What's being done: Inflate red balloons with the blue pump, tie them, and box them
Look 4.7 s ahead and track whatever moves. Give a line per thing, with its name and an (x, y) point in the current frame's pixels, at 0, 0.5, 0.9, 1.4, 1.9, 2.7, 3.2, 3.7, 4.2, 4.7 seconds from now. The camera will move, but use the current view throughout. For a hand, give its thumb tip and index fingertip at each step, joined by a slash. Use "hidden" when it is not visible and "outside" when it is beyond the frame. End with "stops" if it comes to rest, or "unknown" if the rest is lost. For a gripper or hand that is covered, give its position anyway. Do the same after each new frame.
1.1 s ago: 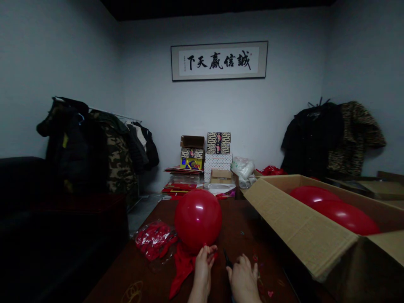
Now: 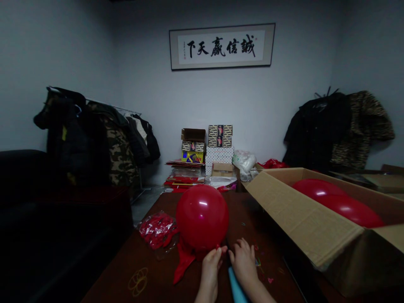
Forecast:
inflated red balloon: (202, 217) (215, 218) (219, 217) (204, 216) (193, 219) (212, 212) (236, 220) (244, 212) (209, 210) (216, 214)
small pink balloon clip: (256, 247) (256, 247) (254, 249) (251, 250) (248, 252) (250, 254) (248, 251) (246, 248) (236, 244) (233, 245)
left hand: (221, 248)/(225, 248) (227, 252)/(229, 251) (226, 251)/(228, 252) (220, 245)/(222, 244) (223, 243)/(224, 243) (213, 241)/(213, 245) (195, 228)/(198, 231) (215, 241)/(216, 244) (231, 239)/(232, 244) (229, 241)/(234, 245)
right hand: (234, 250)/(234, 248) (262, 264)/(256, 258) (254, 256)/(252, 253) (256, 256)/(253, 253) (252, 250)/(249, 251) (253, 252)/(251, 254) unknown

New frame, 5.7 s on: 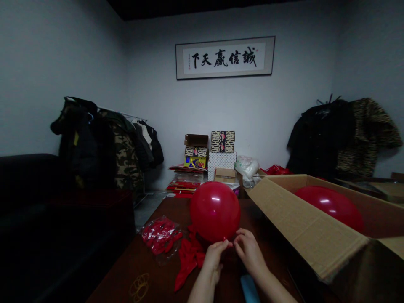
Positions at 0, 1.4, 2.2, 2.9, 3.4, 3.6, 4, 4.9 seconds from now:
inflated red balloon: (215, 212) (224, 212) (211, 215) (215, 222) (228, 218) (212, 200) (220, 225) (218, 225)
left hand: (227, 241)/(231, 246) (235, 243)/(239, 247) (228, 241)/(230, 243) (228, 240)/(229, 241) (223, 237)/(223, 246) (211, 232)/(214, 239) (206, 223)/(210, 224) (205, 229)/(214, 225)
right hand: (236, 243)/(235, 246) (242, 245)/(241, 248) (234, 244)/(231, 242) (235, 228)/(228, 220) (227, 251)/(215, 231) (217, 236)/(208, 227) (207, 221)/(206, 220) (211, 224)/(207, 222)

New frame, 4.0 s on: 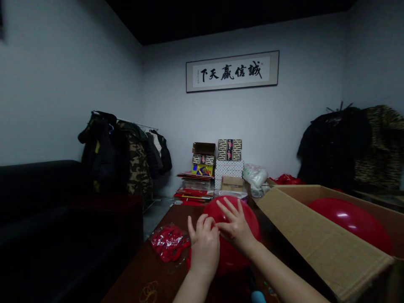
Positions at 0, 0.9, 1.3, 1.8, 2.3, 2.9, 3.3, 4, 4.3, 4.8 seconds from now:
inflated red balloon: (230, 233) (229, 232) (225, 223) (219, 226) (224, 254) (223, 255) (223, 256) (224, 255) (222, 259) (223, 260)
left hand: (217, 230)/(221, 231) (217, 236)/(225, 232) (215, 232)/(222, 229) (213, 244)/(215, 243) (211, 227)/(214, 233) (211, 234)/(219, 233) (211, 237)/(213, 231) (214, 245)/(218, 244) (212, 240)/(217, 238) (216, 242)/(221, 239)
right hand: (218, 228)/(216, 227) (222, 231)/(218, 230) (221, 233)/(218, 230) (222, 230)/(219, 229) (221, 241)/(216, 240) (222, 250)/(216, 248) (221, 249)/(215, 248) (217, 250)/(216, 248) (219, 241)/(220, 235) (219, 242)/(219, 244)

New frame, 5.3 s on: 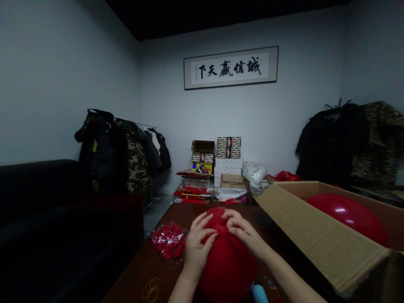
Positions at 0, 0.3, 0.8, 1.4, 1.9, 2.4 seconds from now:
inflated red balloon: (226, 253) (226, 252) (228, 255) (227, 253) (227, 240) (227, 243)
right hand: (230, 228)/(231, 234) (226, 237)/(228, 237) (227, 224)/(229, 224) (222, 228)/(220, 222) (220, 237)/(214, 228) (218, 234)/(215, 233)

